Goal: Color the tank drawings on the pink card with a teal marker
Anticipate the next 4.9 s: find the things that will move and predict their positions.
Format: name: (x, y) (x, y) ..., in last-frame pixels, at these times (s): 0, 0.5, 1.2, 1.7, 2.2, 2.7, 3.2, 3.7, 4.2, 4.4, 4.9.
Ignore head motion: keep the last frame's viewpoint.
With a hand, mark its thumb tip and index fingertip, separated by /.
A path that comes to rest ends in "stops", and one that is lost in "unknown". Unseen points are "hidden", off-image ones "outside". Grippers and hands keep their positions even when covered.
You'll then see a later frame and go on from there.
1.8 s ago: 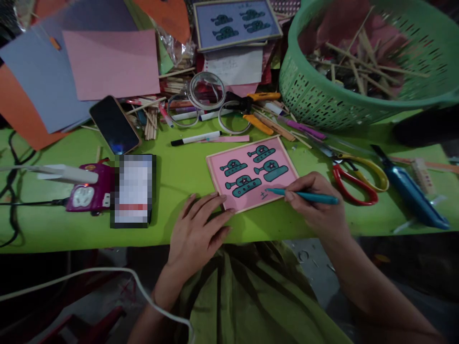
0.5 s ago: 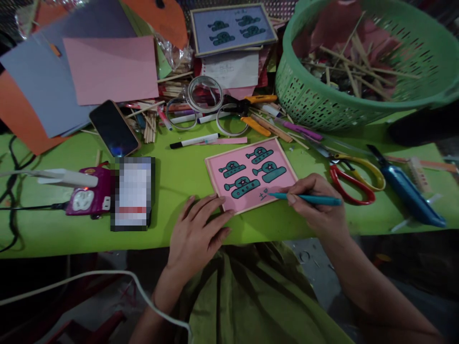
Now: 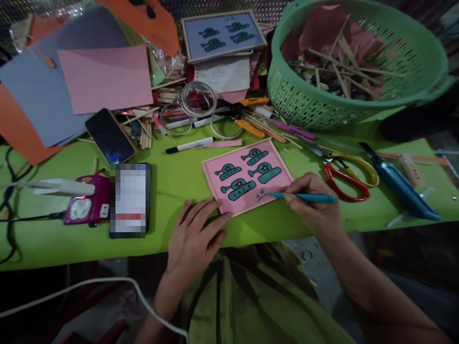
teal marker: (303, 197) (305, 189) (305, 190) (305, 190) (306, 191) (308, 192) (308, 192) (309, 188) (331, 183) (327, 180) (325, 189)
left hand: (220, 226)/(230, 215) (220, 225)/(230, 215) (220, 225)/(230, 214) (220, 226)/(230, 214) (221, 226)/(229, 214) (221, 226)/(229, 214) (221, 226)/(229, 214) (221, 226)/(229, 214) (216, 225)/(226, 217) (214, 225)/(223, 217) (218, 212)/(227, 205)
right hand: (280, 194)/(288, 197) (284, 185)/(294, 189) (285, 185)/(294, 190) (285, 187)/(294, 190) (286, 187)/(294, 191) (289, 190)/(295, 194) (290, 189)/(296, 192) (290, 185)/(297, 190) (311, 177)/(317, 176) (322, 180)/(317, 175) (330, 188)/(323, 181)

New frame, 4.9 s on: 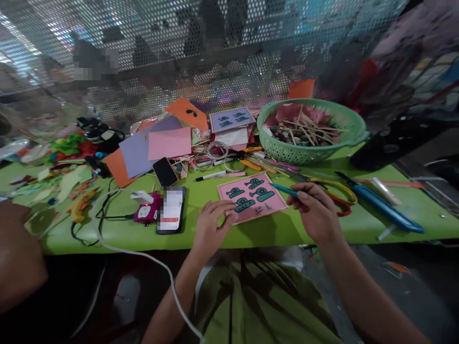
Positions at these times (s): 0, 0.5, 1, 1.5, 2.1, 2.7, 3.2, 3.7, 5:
teal marker: (296, 194) (311, 172) (275, 153) (269, 167) (264, 173) (267, 171) (266, 173) (266, 176) (210, 163)
left hand: (230, 213)/(236, 209) (223, 178)/(218, 169) (230, 181)/(226, 171) unknown
right hand: (297, 192)/(294, 190) (311, 170)/(311, 169) (275, 153)/(275, 152) (267, 166)/(268, 163) (264, 169)/(262, 169) (267, 168)/(266, 167) (265, 171)/(265, 170) (262, 174)/(262, 173) (270, 162)/(269, 160)

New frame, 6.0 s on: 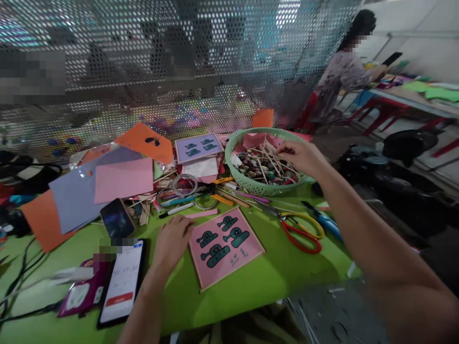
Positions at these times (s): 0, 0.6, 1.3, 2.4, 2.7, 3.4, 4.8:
small dark pebble: hidden hidden hidden (253, 172) (221, 218) (211, 238) (206, 236)
left hand: (190, 225)/(195, 226) (188, 228)/(195, 232) (193, 231)/(199, 234) (198, 222)/(202, 214) (209, 229)/(215, 223) (200, 227)/(198, 232) (197, 234)/(195, 237)
right hand: (279, 156)/(273, 157) (286, 155)/(279, 158) (269, 161)/(262, 164) (252, 175)/(253, 168) (220, 225)/(220, 214) (213, 243)/(210, 239) (215, 239)/(213, 239)

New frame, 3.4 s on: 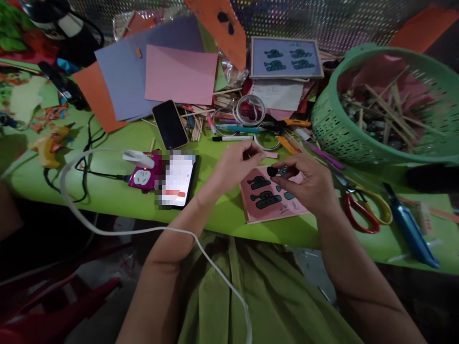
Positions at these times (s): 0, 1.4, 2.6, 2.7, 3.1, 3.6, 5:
small dark pebble: (272, 171) (260, 168) (249, 180) (249, 180) (249, 179) (250, 176) (279, 155)
left hand: (265, 156)/(261, 159) (252, 162)/(249, 165) (246, 184)/(247, 179) (246, 183)/(247, 178) (247, 183)/(244, 178) (245, 181)/(248, 178) (289, 152)/(280, 155)
right hand: (272, 176)/(271, 171) (268, 174)/(266, 173) (280, 168)/(276, 170) (281, 167)/(278, 169) (293, 162)/(291, 164) (293, 162)/(290, 165) (281, 159)/(281, 150)

